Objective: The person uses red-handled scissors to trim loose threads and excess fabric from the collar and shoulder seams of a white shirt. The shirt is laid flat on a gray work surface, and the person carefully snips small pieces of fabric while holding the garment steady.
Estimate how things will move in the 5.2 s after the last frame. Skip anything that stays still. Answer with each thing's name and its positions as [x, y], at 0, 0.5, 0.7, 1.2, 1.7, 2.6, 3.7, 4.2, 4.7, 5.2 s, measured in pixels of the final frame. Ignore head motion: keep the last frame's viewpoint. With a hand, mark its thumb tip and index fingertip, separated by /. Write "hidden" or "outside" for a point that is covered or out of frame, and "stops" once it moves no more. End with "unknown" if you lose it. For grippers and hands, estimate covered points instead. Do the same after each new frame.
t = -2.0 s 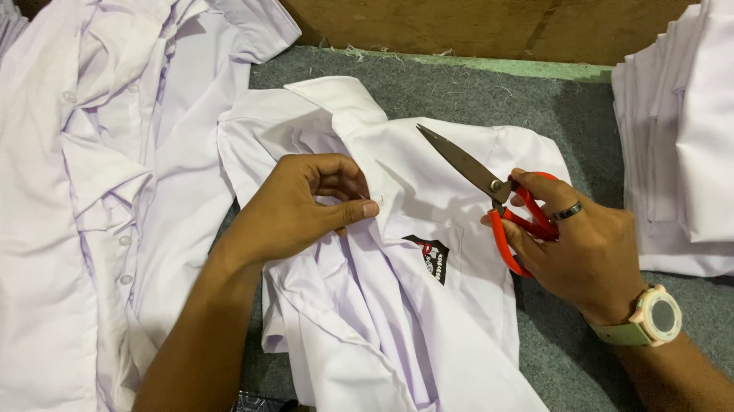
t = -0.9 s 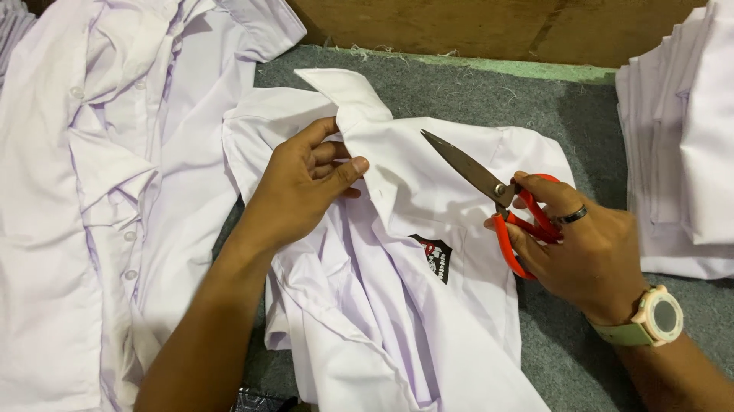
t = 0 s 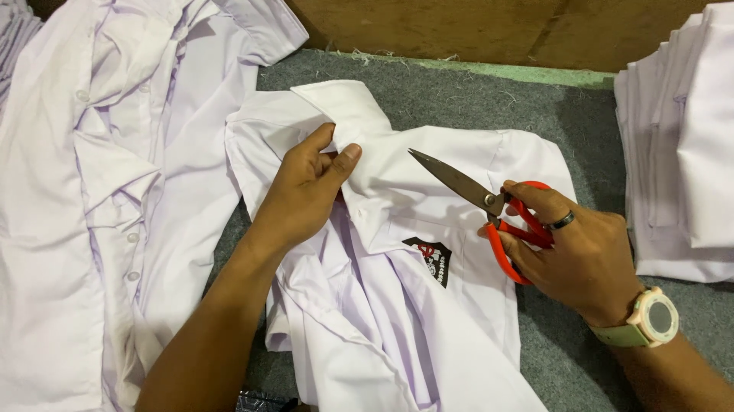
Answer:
red-handled scissors: [491, 203] [512, 185] [518, 180] [492, 204] [482, 213] [491, 222] [491, 250] [493, 254] [488, 235] [491, 249]
left hand: [357, 148]/[328, 166] [363, 159]/[356, 172] [361, 153]/[348, 158] [358, 153]/[361, 140] [370, 165]/[379, 170] [384, 181]/[392, 180] [394, 205]/[398, 173] [391, 211]/[399, 185] [390, 192]/[388, 191] [392, 206]/[400, 201]
right hand: [500, 229]/[516, 186] [517, 210]/[536, 173] [522, 208]/[543, 168] [501, 230]/[517, 189] [503, 233]/[504, 196] [509, 252]/[511, 207] [505, 274]/[483, 269] [527, 270]/[480, 276] [501, 268]/[493, 228] [504, 278]/[497, 266]

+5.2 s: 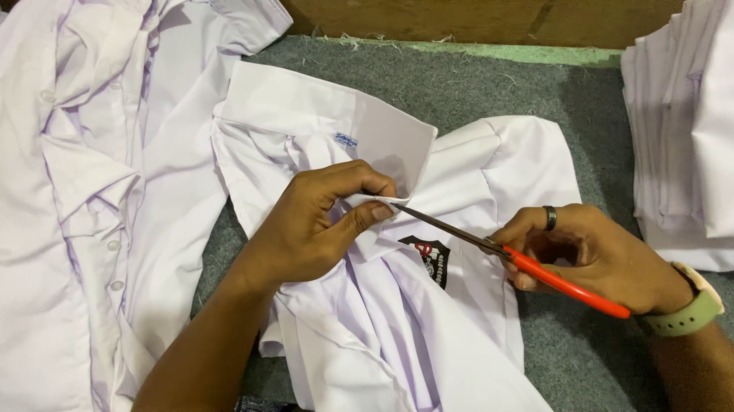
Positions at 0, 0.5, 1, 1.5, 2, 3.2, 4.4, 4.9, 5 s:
red-handled scissors: [493, 246] [496, 264] [502, 234] [504, 216] [578, 135] [582, 137] hidden [599, 131] [599, 131]
white shirt with pocket badge: [387, 252] [384, 254] [386, 253] [386, 250] [385, 245] [389, 253] [404, 234] [401, 240] [400, 242]
left hand: [384, 206]/[394, 200] [388, 222]/[403, 219] [390, 210]/[398, 205] [375, 184]/[369, 172] [319, 137]/[308, 123] [295, 123]/[283, 104] [291, 134]/[280, 101] [335, 149]/[326, 102] [342, 151]/[327, 97]
right hand: [508, 277]/[499, 264] [529, 281]/[499, 285] [522, 273]/[512, 220] [524, 248]/[524, 198] [573, 168]/[603, 124] [576, 177]/[587, 184] [698, 112]/outside [434, 293]/[443, 258] [428, 300]/[431, 265]

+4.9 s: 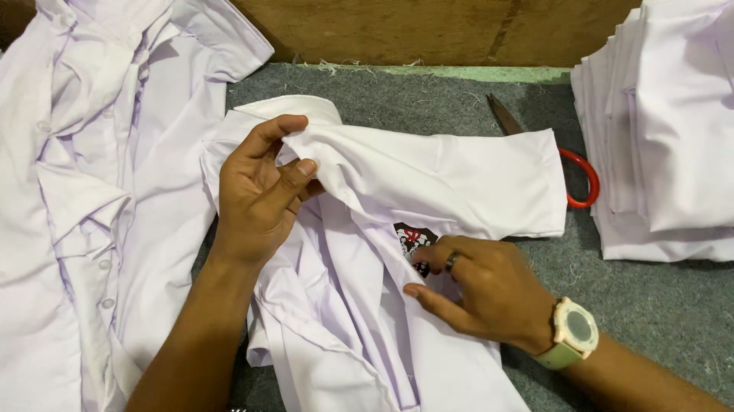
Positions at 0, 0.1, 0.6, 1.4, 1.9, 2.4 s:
white shirt with pocket badge: [376, 245] [375, 247] [377, 255] [376, 263] [366, 257] [388, 251]
left hand: [312, 165]/[302, 124] [318, 166]/[303, 119] [398, 238]/[377, 155] [352, 257]/[406, 200] [351, 233]/[374, 167] [344, 257]/[381, 158]
right hand: [409, 293]/[417, 261] [405, 300]/[407, 267] [410, 335]/[395, 318] [566, 174]/[549, 142] [482, 215]/[491, 173] [487, 202]/[483, 216]

